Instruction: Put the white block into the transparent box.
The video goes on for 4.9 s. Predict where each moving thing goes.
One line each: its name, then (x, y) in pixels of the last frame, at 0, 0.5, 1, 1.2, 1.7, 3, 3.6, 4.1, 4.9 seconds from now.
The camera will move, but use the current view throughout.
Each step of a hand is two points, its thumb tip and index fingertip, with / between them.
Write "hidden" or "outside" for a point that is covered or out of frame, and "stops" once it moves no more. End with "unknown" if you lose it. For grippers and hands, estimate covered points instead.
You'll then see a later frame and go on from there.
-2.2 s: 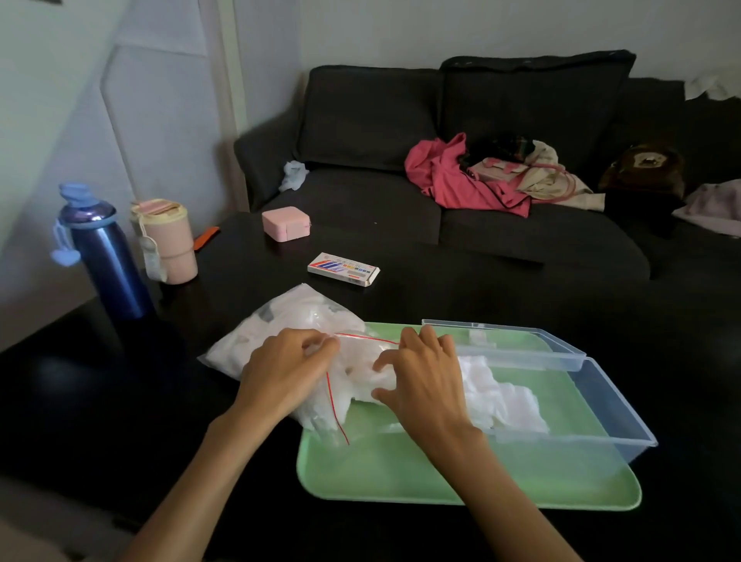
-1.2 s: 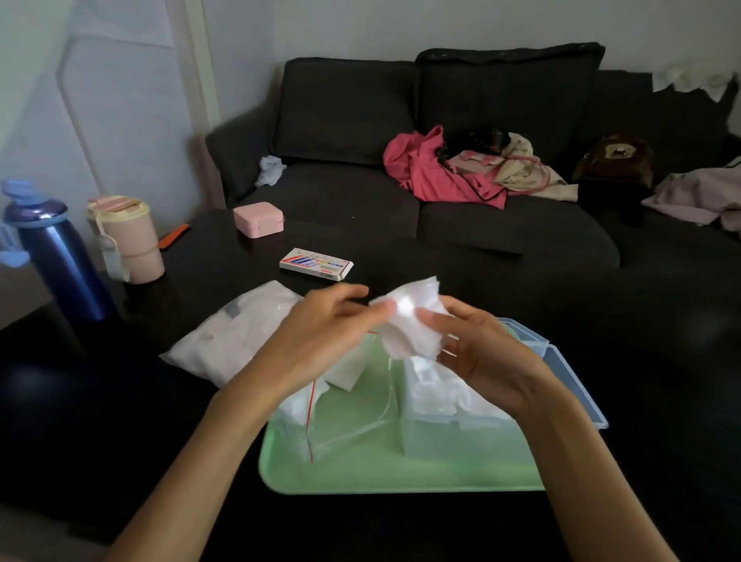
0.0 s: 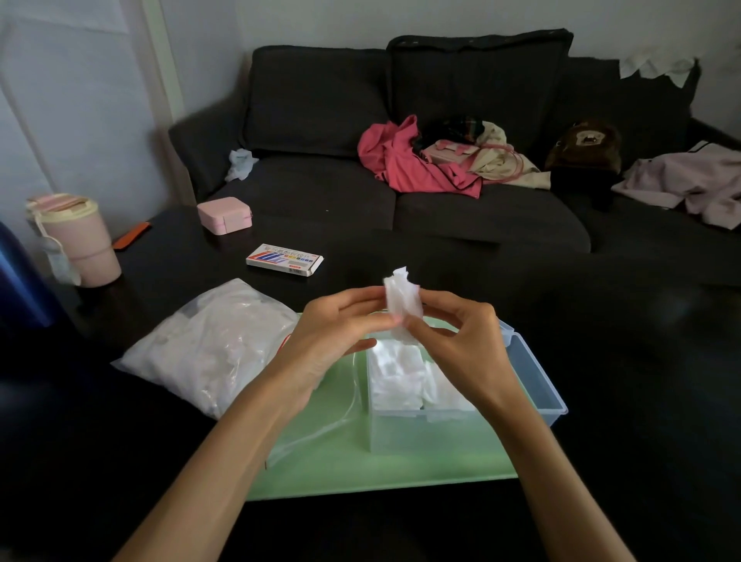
clear zip bag of white pads: (218, 348) (218, 348) (218, 348) (218, 348) (218, 348) (218, 348) (218, 348) (218, 348) (193, 354)
white cotton pad bunch: (403, 301) (383, 311) (377, 319) (380, 308) (403, 303) (463, 386) (460, 391) (450, 396) (450, 396)
left hand: (402, 309)/(399, 286) (387, 310)/(393, 300) (363, 315)/(389, 307) (364, 309)/(387, 302) (386, 292)/(417, 294) (424, 367)/(453, 382) (418, 366)/(455, 382) (291, 357)/(258, 338) (200, 385)/(189, 387)
right hand: (402, 316)/(402, 285) (390, 315)/(391, 297) (401, 335)/(383, 318) (408, 323)/(389, 302) (396, 321)/(384, 291) (488, 373)/(481, 366) (482, 406)/(461, 381) (389, 353)/(373, 341) (237, 396)/(259, 357)

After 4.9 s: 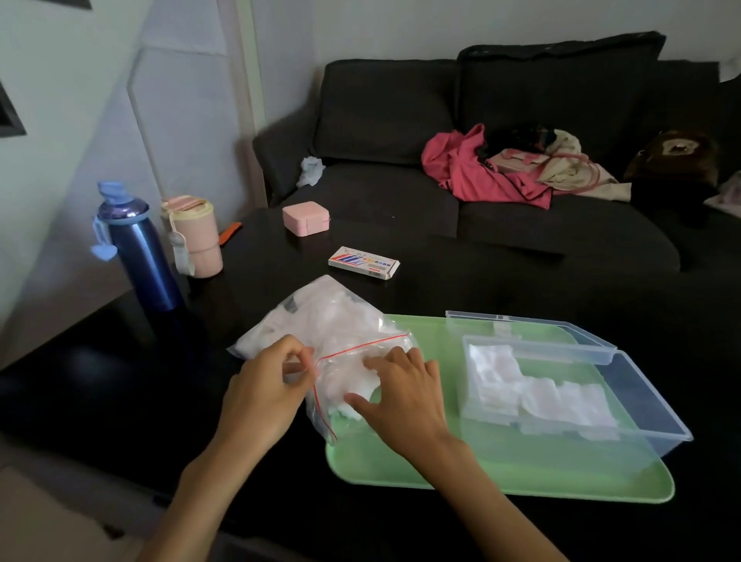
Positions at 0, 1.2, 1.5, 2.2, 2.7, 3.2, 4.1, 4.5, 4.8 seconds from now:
white cotton pad bunch: (353, 380) (491, 343) (600, 371) (579, 403) (585, 404) stops
white cotton pad bunch: hidden hidden hidden hidden hidden hidden (346, 382) (373, 365) (422, 329)
left hand: (317, 371)/(312, 372) (476, 322)/(469, 328) (558, 361)/(564, 351) (543, 388)/(560, 383) (492, 326)/(498, 313) (331, 365)/(320, 365) (319, 359)/(334, 374) (334, 344)/(328, 341) (392, 290)/(399, 308)
right hand: (344, 385)/(359, 351) (493, 350)/(481, 341) (618, 374)/(611, 353) (587, 408)/(566, 389) (566, 361)/(551, 354) (419, 356)/(401, 350) (353, 389)/(375, 418) (387, 361)/(376, 366) (438, 338)/(429, 340)

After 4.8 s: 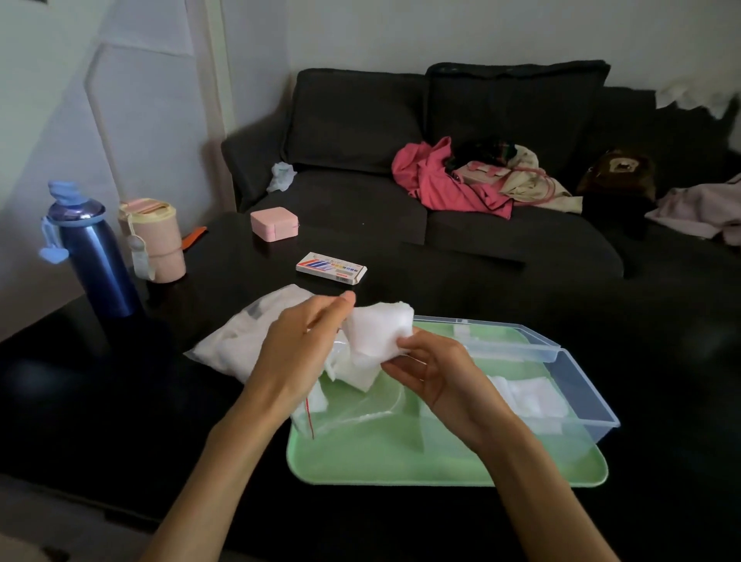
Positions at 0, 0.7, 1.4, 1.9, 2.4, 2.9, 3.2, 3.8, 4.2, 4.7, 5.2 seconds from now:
clear zip bag of white pads: (261, 336) (261, 336) (261, 336) (261, 336) (284, 347) (287, 337) (287, 342) (260, 343) (263, 353) (250, 349) (249, 352)
white cotton pad bunch: (377, 330) (519, 346) (476, 387) (490, 390) stops
white cotton pad bunch: hidden hidden hidden hidden hidden hidden hidden hidden (304, 360) (339, 373) (338, 378)
left hand: (351, 294)/(358, 311) (463, 353)/(474, 340) (439, 368)/(471, 372) (419, 337)/(443, 317) (276, 373)/(254, 387) (316, 338)/(303, 316) (277, 313)/(273, 341) (261, 326)/(258, 357) (266, 320)/(266, 329) (327, 372)/(329, 341) (327, 366)/(330, 351)
right hand: (395, 339)/(385, 341) (528, 347)/(538, 333) (487, 398)/(474, 375) (492, 361)/(479, 345) (361, 365)/(349, 357) (399, 357)/(371, 334) (371, 343)/(359, 326) (290, 369)/(311, 365) (306, 374)/(309, 370) (349, 369)/(348, 374) (341, 386)/(350, 370)

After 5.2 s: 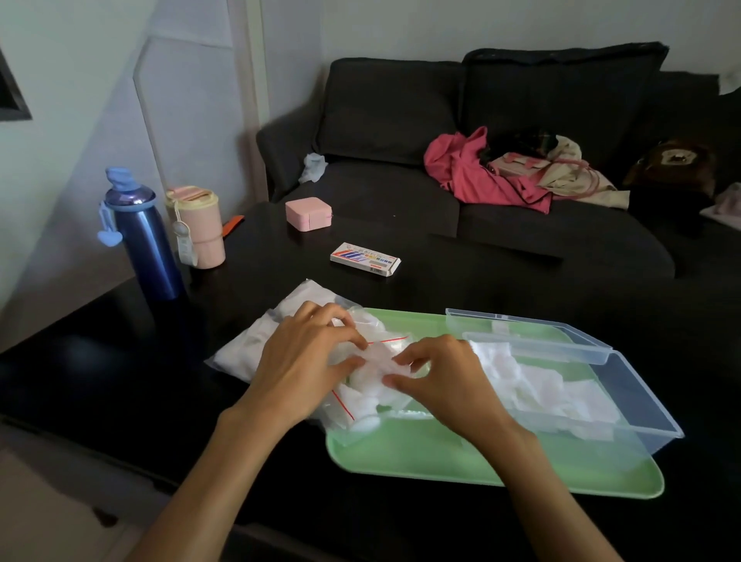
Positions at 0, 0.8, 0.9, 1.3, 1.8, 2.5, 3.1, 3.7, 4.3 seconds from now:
clear zip bag of white pads: (289, 338) (307, 351) stops
white cotton pad bunch: (377, 369) (457, 311) (465, 313) (485, 317) (466, 322) (519, 318) (569, 387) (569, 395) (592, 396)
left hand: (367, 356)/(370, 341) (450, 317)/(444, 302) (454, 316)/(454, 305) (463, 328)/(463, 320) (440, 312)/(458, 318) (509, 301)/(496, 326) (495, 374)/(507, 369) (494, 378)/(502, 384) (444, 329)/(466, 328)
right hand: (381, 376)/(389, 361) (460, 323)/(466, 285) (476, 316)/(471, 288) (496, 321)/(504, 287) (471, 321)/(481, 276) (526, 311)/(513, 310) (593, 380)/(582, 369) (588, 409)/(565, 385) (547, 362)/(535, 348)

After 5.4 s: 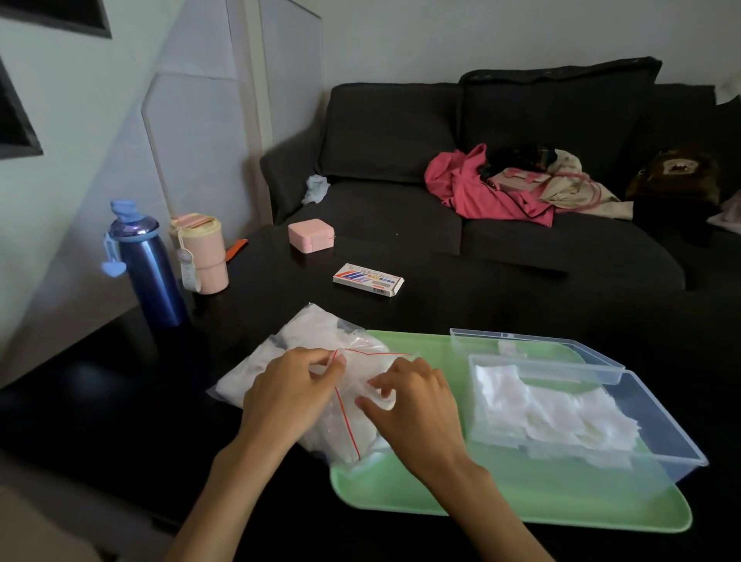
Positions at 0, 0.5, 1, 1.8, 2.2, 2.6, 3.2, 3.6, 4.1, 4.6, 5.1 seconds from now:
clear zip bag of white pads: (315, 365) (321, 376) (307, 380) (307, 380) (307, 380) (307, 380) (307, 380) (307, 380) (322, 376) (320, 371) (325, 358)
white cotton pad bunch: (373, 392) (422, 358) (453, 343) (471, 356) (517, 369) (572, 379) (527, 400) (521, 404) (554, 404) stops
white cotton pad bunch: hidden hidden hidden hidden hidden hidden hidden hidden hidden (360, 423) (398, 394)
left hand: (340, 348)/(337, 362) (347, 351)/(330, 335) (453, 331)/(439, 319) (452, 321)/(464, 335) (504, 352)/(499, 325) (503, 384)/(515, 389) (501, 382)/(513, 395) (503, 384)/(523, 395) (356, 399)/(300, 429) (337, 395)/(320, 426) (366, 349)/(328, 355)
right hand: (349, 394)/(359, 377) (425, 368)/(423, 353) (475, 350)/(454, 338) (467, 351)/(472, 343) (514, 365)/(502, 359) (576, 381)/(568, 374) (540, 399)/(526, 388) (527, 410)/(520, 393) (435, 385)/(426, 377) (368, 436)/(354, 425) (408, 383)/(398, 387)

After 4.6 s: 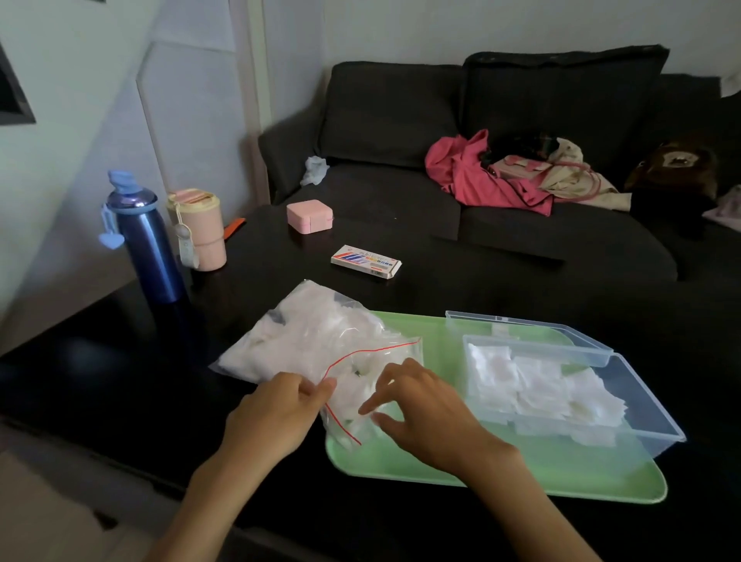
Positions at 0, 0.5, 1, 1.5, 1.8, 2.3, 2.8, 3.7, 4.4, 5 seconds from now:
clear zip bag of white pads: (318, 348) (324, 335) (325, 342) (325, 342) (325, 342) (325, 342) (325, 342) (317, 331) (324, 338) (324, 338)
white cotton pad bunch: (357, 396) (395, 369) (515, 351) (569, 382) (559, 388) (556, 391) (547, 385) (547, 385) hidden hidden
white cotton pad bunch: hidden hidden hidden (392, 354) (392, 354) (392, 354) (392, 354) (371, 362) (455, 329) (486, 339)
left hand: (335, 369)/(318, 399) (366, 324)/(327, 330) (494, 330)/(499, 330) (538, 376)/(546, 387) (534, 378)/(548, 392) (541, 376)/(557, 380) (364, 373)/(314, 366) (322, 351)/(308, 327) (447, 308)/(462, 317) (466, 321)/(485, 326)
right hand: (364, 409)/(350, 399) (405, 358)/(395, 362) (521, 352)/(520, 332) (602, 373)/(589, 354) (605, 379)/(593, 359) (586, 394)/(578, 385) (435, 347)/(419, 336) (367, 367)/(370, 353) (473, 322)/(476, 310) (510, 333)/(518, 329)

